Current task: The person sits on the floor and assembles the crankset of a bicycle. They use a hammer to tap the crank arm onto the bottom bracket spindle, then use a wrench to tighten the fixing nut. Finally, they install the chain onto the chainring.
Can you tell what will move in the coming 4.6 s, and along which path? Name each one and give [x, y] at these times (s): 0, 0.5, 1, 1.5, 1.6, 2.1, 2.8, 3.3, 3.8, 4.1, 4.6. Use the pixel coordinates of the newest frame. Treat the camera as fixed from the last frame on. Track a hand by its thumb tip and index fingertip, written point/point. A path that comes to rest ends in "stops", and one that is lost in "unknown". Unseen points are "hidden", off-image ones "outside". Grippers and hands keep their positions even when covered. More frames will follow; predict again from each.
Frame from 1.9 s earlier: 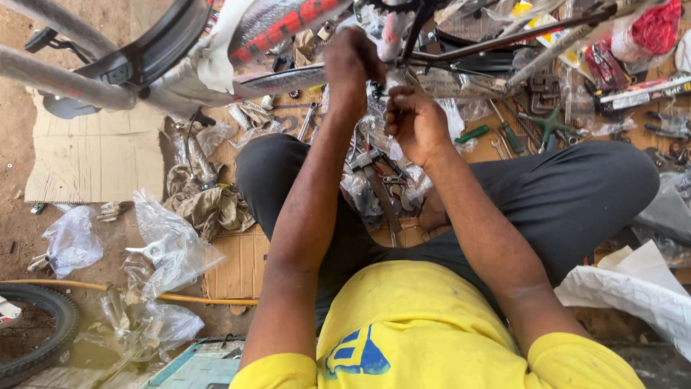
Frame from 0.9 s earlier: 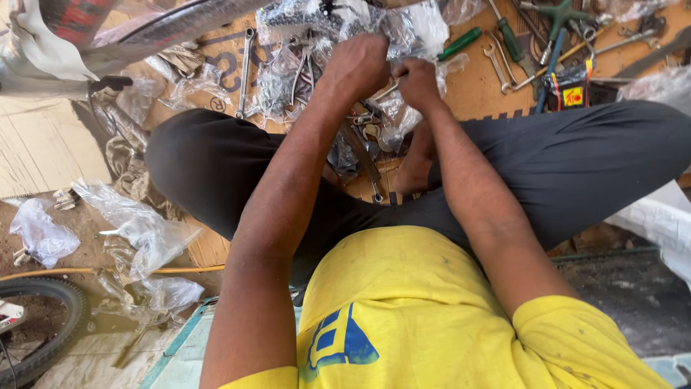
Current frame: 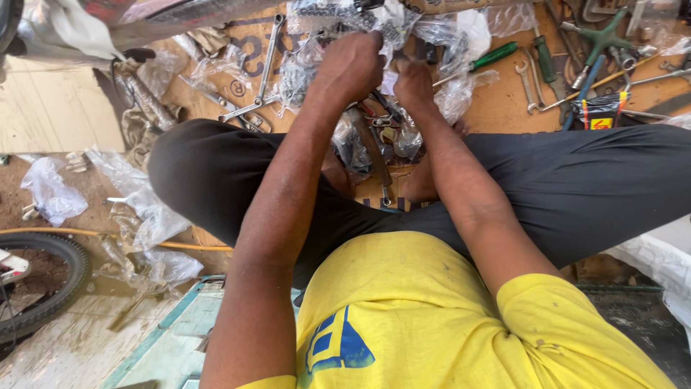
left hand: [379, 56]/[373, 51] [372, 50]/[365, 47] [445, 44]/[446, 39] outside outside outside outside outside outside outside outside
right hand: [403, 70]/[400, 67] [413, 69]/[411, 66] [451, 46]/[455, 44] unknown

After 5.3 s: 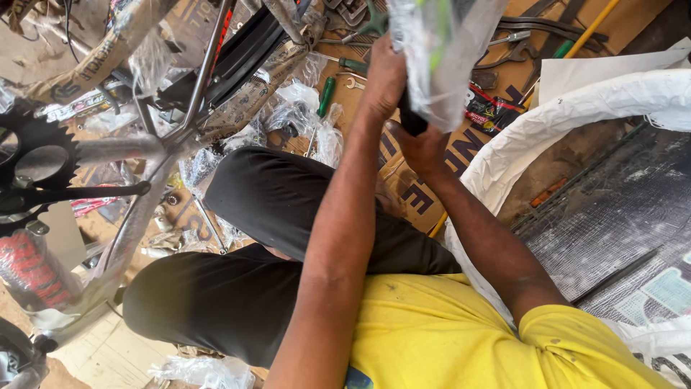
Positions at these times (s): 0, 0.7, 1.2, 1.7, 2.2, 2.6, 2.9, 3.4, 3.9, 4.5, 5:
bicycle chain: hidden hidden hidden hidden hidden hidden [179, 306] [179, 306] [182, 287] [102, 374] [90, 363]
small clear plastic chain bag: hidden hidden hidden hidden hidden hidden [178, 305] [178, 305] [181, 285] [97, 368] [91, 354]
black and green chain guard in plastic wrap: [443, 54] [508, 36] [417, 138] stops
grey and red bicycle part in plastic wrap: [408, 30] [389, 51] [427, 43] [262, 177] [190, 386] [156, 375] [198, 381] [198, 339] stops
left hand: [417, 42]/[423, 33] [384, 39]/[378, 13] [409, 80]/[413, 43] [138, 387]/[41, 318] [158, 355]/[166, 338] [201, 333]/[205, 323] [220, 322]/[221, 314] [174, 325]/[178, 324] [228, 301]/[227, 302] [149, 312]/[152, 301] [133, 299]/[131, 288]
right hand: [386, 123]/[407, 100] [442, 85]/[475, 72] [438, 54]/[426, 50] [308, 105]/[311, 93] [196, 331]/[195, 313] [198, 346]/[201, 326] [205, 350]/[187, 342] [223, 261]/[209, 260] [224, 269]/[215, 272] [140, 315]/[144, 305] [168, 285]/[172, 282]

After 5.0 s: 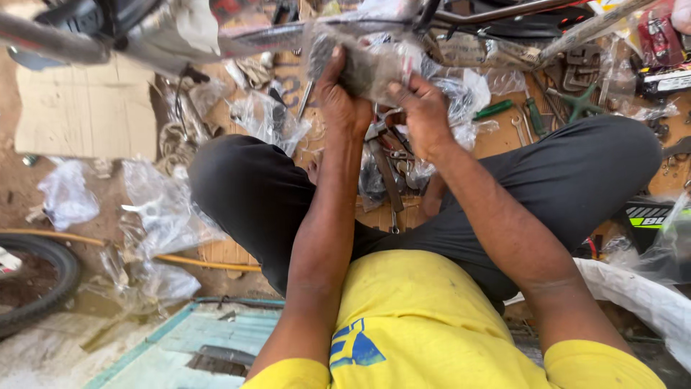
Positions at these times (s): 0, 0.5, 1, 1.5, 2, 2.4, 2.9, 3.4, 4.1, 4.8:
bicycle chain: [351, 67] [370, 71] [375, 83] [371, 90] [378, 114] [357, 83] [342, 88] [328, 84] [316, 83] [388, 72]
small clear plastic chain bag: [362, 63] [370, 67] [378, 73] [379, 79] [380, 105] [363, 71] [350, 64] [372, 68] [258, 289] [258, 289]
left hand: [335, 55]/[344, 46] [353, 64]/[365, 53] [365, 78]/[349, 100] [370, 91]/[349, 111] [407, 115]/[392, 128] [338, 69]/[352, 63] [337, 75]/[346, 66] [340, 74]/[343, 67] [338, 71]/[366, 65] [360, 57]/[383, 49]
right hand: [390, 88]/[387, 88] [395, 84]/[389, 64] [385, 98]/[381, 73] [379, 106]/[385, 79] [375, 112]/[376, 98] [362, 90]/[367, 70] [375, 84]/[373, 80] [390, 62]/[393, 58] [332, 123]/[322, 106] [429, 65]/[431, 55]

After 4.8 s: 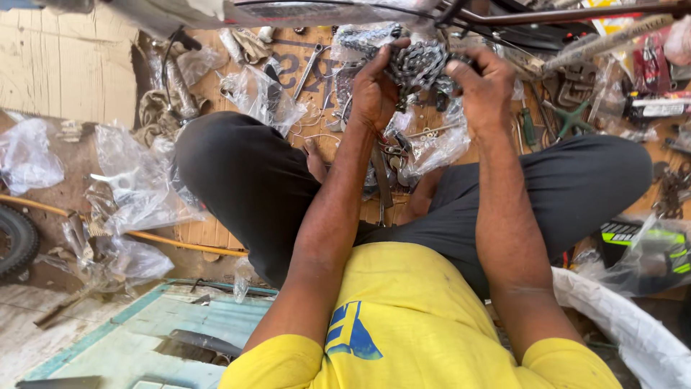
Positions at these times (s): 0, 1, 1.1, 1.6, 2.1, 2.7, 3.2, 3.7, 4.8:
bicycle chain: [419, 65] [444, 59] [446, 59] [410, 79] [400, 85] [367, 87] [391, 63] [409, 98] [409, 102]
left hand: [380, 48]/[404, 43] [364, 30]/[377, 33] [361, 31]/[372, 37] [307, 37]/[320, 35] [302, 42]/[312, 38] [273, 18]/outside [281, 37]/[267, 19] [324, 61]/[324, 47] [396, 83]/[405, 84]
right hand: [451, 64]/[453, 55] [531, 51]/[516, 44] [538, 46]/[517, 39] [534, 40]/[498, 46] [478, 74]/[479, 66] [424, 121]/[424, 109] [511, 76]/[492, 79] [482, 91]/[485, 84] [425, 83]/[417, 76]

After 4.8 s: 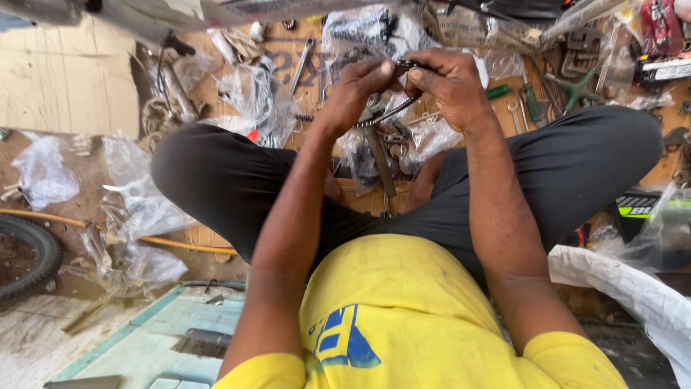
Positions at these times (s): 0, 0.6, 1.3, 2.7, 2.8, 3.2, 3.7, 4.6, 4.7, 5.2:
bicycle chain: [397, 92] [390, 48] [362, 29] [345, 28] [352, 35] [358, 40] [369, 45] [375, 49] stops
metal pliers: hidden hidden hidden [409, 87] [411, 84] [388, 95] [389, 89] stops
left hand: [383, 73]/[394, 73] [389, 49]/[386, 42] [361, 43]/[358, 26] [361, 27]/[360, 9] [362, 35]/[362, 18] [359, 40]/[360, 26] [368, 49]/[369, 37] [374, 52]/[374, 45] [374, 53]/[375, 46] [375, 47]/[377, 42]
right hand: [410, 71]/[402, 64] [394, 67]/[388, 57] [333, 85]/[341, 75] [403, 143]/[412, 88] [398, 140]/[399, 111] [390, 128]/[381, 116] [393, 116]/[386, 106] [398, 115]/[397, 96] [399, 115]/[397, 96] [394, 117]/[385, 113]

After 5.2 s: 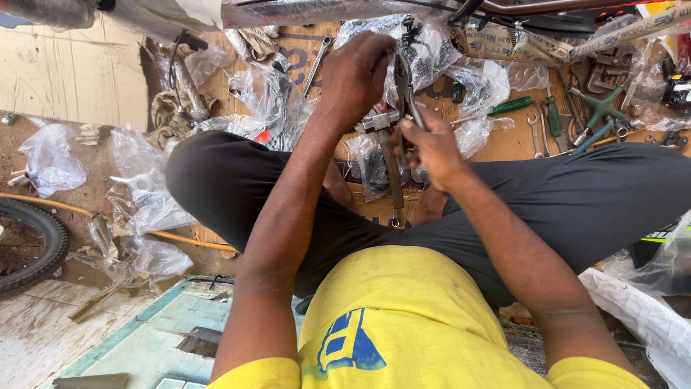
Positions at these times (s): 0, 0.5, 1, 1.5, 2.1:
bicycle chain: [389, 50] [417, 55] [417, 55] [417, 65] [413, 69]
left hand: [389, 49]/[391, 44] [421, 59]/[421, 50] [416, 60]/[419, 48] [411, 71]/[414, 60] [409, 75]/[414, 67]
right hand: [407, 121]/[397, 117] [422, 60]/[431, 48] [429, 62]/[430, 59] [421, 67]/[426, 58] [420, 68]/[425, 70]

